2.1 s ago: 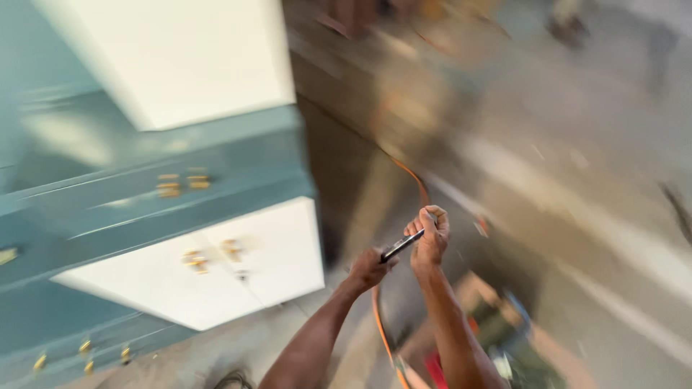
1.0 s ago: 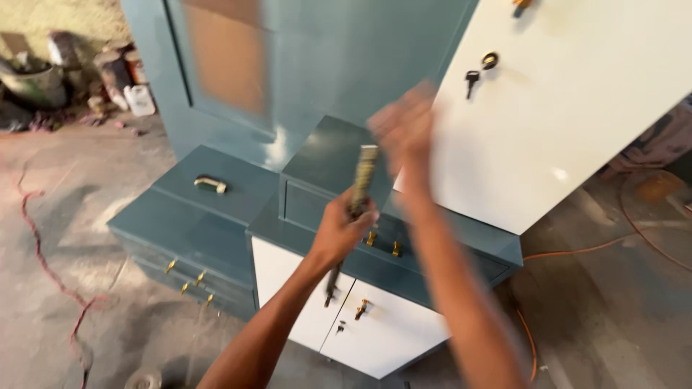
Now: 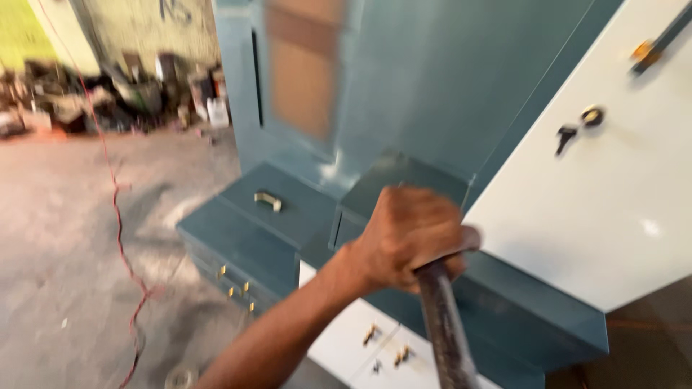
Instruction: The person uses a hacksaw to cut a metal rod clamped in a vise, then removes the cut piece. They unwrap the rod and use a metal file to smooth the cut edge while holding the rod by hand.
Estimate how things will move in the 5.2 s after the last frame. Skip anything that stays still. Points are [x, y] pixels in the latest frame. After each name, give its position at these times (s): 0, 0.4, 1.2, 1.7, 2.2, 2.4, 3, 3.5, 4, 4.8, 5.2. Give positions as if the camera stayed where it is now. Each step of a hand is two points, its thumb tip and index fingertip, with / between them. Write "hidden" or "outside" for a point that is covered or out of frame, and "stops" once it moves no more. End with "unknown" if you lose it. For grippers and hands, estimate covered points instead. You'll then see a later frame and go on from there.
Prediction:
dark metal rod: [443, 319] [477, 243] [405, 221] [390, 233] [354, 187] [324, 156] [409, 224] [431, 225] [412, 231] [343, 204] [375, 214]
clear printed plastic wrapper: [443, 319] [477, 243] [413, 212] [403, 216] [355, 169] [323, 143] [418, 209] [440, 213] [445, 199] [441, 259] [410, 287]
left hand: [436, 249]/[440, 246] [431, 275]/[430, 272] [389, 240]/[405, 239] [385, 232]/[407, 240] [344, 178]/[366, 189] [324, 158]/[347, 165] [389, 216]/[408, 203] [415, 240]/[427, 222] [414, 225]/[425, 231] [314, 164]/[330, 173] [341, 154]/[354, 166]
right hand: outside [646, 154]/[609, 214] [461, 166]/[468, 145] [448, 173]/[449, 166] [406, 250]/[396, 246] [367, 351]/[361, 345] [445, 189]/[446, 168] [472, 193]/[462, 191] [470, 194]/[466, 196] [527, 332]/[527, 336] [427, 333]/[435, 292]

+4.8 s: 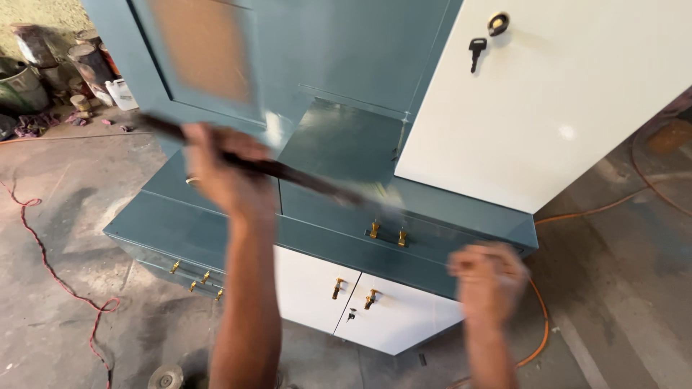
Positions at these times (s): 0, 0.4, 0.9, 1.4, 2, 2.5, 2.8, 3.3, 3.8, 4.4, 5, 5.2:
dark metal rod: [257, 165] [295, 169] [261, 176] [280, 189] [280, 189] [173, 140] [217, 163] [307, 195] [318, 204] [341, 192] [389, 224] [393, 238]
clear printed plastic wrapper: [373, 200] [349, 235] [356, 300] [389, 343] [390, 350] outside hidden hidden hidden hidden hidden hidden
left hand: [209, 127]/[233, 133] [239, 110]/[260, 121] [203, 97]/[227, 110] [216, 100]/[239, 109] [211, 95]/[235, 107] [111, 58]/[142, 75] [126, 101]/[161, 111] [194, 132]/[225, 137] [210, 120]/[229, 158] [324, 152]/[326, 179] [359, 172]/[348, 203] [369, 197]/[352, 222]
right hand: [463, 247]/[464, 250] [374, 274]/[373, 233] [424, 375]/[408, 343] outside outside outside/[647, 379] [546, 302]/[592, 282] [387, 259]/[405, 248] [431, 239]/[422, 257] [404, 257]/[416, 245] [454, 273]/[459, 262] [457, 278]/[457, 269]

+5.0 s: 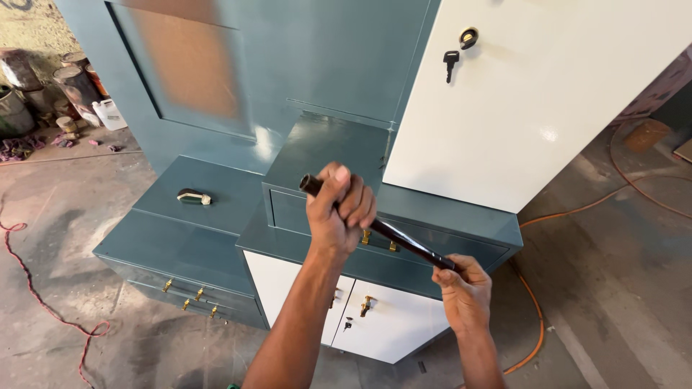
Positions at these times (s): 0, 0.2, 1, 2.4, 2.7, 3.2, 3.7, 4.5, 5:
dark metal rod: [381, 227] [384, 240] [466, 273] outside [540, 342] [447, 260] [142, 255] outside outside
left hand: [350, 178]/[341, 208] [360, 200]/[345, 225] [446, 222]/[419, 241] [607, 338]/[596, 340] [507, 263]/[503, 268] [389, 202]/[385, 202] [116, 249]/[121, 238] outside outside
right hand: [444, 272]/[449, 261] [447, 277]/[447, 268] [545, 332]/[561, 327] outside outside [485, 294]/[487, 292] [225, 271]/[241, 268] outside outside

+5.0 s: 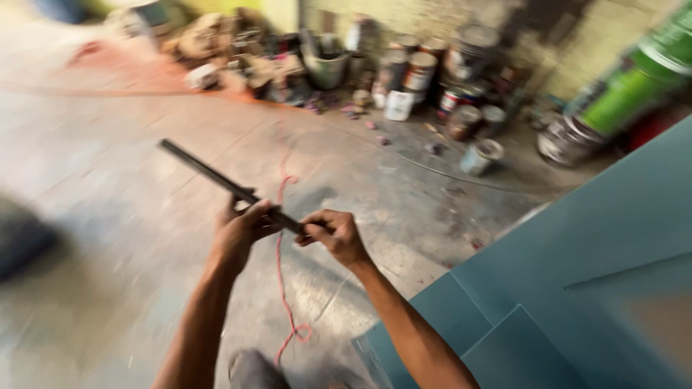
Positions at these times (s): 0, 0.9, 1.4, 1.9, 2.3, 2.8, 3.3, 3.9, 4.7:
dark metal rod: [234, 188] [322, 70] [390, 56] [374, 39] [376, 38] [392, 39] [409, 41] [427, 51] [631, 84]
left hand: [255, 196]/[248, 186] [333, 86]/[335, 84] [390, 63]/[390, 67] [371, 46]/[370, 49] [374, 34]/[375, 36] [385, 22]/[385, 24] [398, 30]/[398, 36] [435, 41]/[437, 46] [676, 24]/[682, 28]
right hand: [308, 225]/[302, 224] [347, 105]/[347, 107] [393, 73]/[395, 78] [380, 43]/[381, 34] [375, 40]/[380, 40] [383, 34]/[385, 30] [397, 34]/[403, 30] [424, 55]/[429, 55] [637, 79]/[674, 67]

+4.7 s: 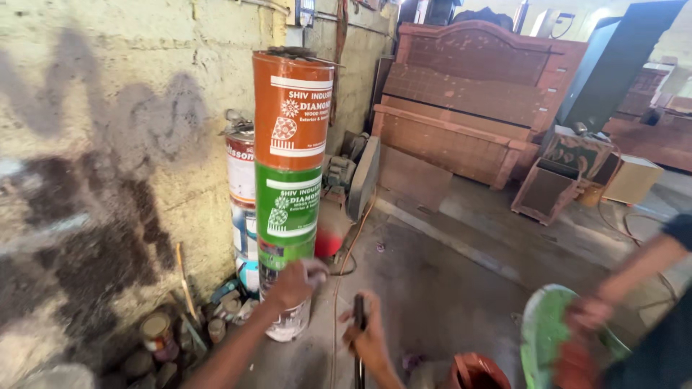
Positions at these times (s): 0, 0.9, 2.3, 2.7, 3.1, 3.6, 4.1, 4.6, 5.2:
dark metal rod: [359, 340] [350, 96] [303, 124] [235, 218] outside hidden hidden hidden hidden
flat metal file: [294, 54] [326, 55] [257, 62] [154, 153] outside hidden hidden hidden hidden
left hand: [324, 270]/[327, 266] [310, 55]/[313, 43] [247, 89]/[240, 87] [141, 266]/[124, 260] outside unknown
right hand: [353, 329]/[362, 293] [333, 76]/[337, 64] [281, 135]/[277, 122] [152, 250]/[138, 235] outside unknown

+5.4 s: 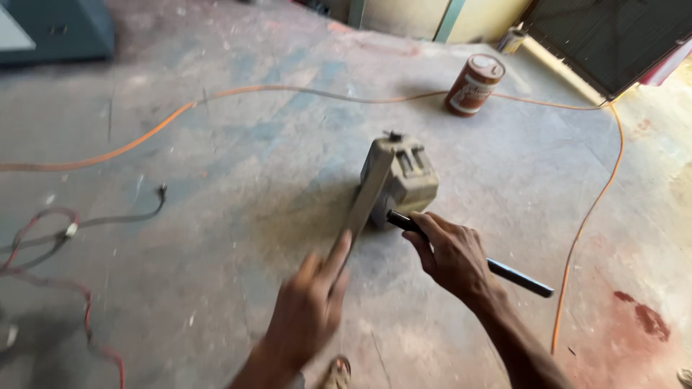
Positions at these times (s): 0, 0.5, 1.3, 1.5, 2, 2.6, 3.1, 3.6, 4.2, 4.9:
dark metal rod: [470, 256] [448, 141] [420, 83] [417, 79] [401, 71] [402, 64] [392, 63] [374, 45] [373, 40] [391, 9]
flat metal file: [356, 225] [346, 149] [340, 96] [338, 93] [328, 97] [334, 93] [320, 88] [310, 71] [306, 72] [312, 73]
left hand: [346, 285]/[345, 243] [335, 187]/[336, 154] [341, 113]/[337, 99] [341, 106]/[337, 92] [330, 108]/[328, 94] [321, 98]/[334, 86] [310, 92]/[323, 82] [298, 73]/[312, 63] stops
right hand: [401, 239]/[403, 225] [394, 130]/[396, 114] [371, 75]/[367, 69] [363, 78]/[363, 69] [363, 64]/[360, 49] [358, 67]/[354, 61] [345, 58]/[344, 51] [334, 45]/[324, 31] [327, 37]/[323, 29] [331, 24]/[331, 19]

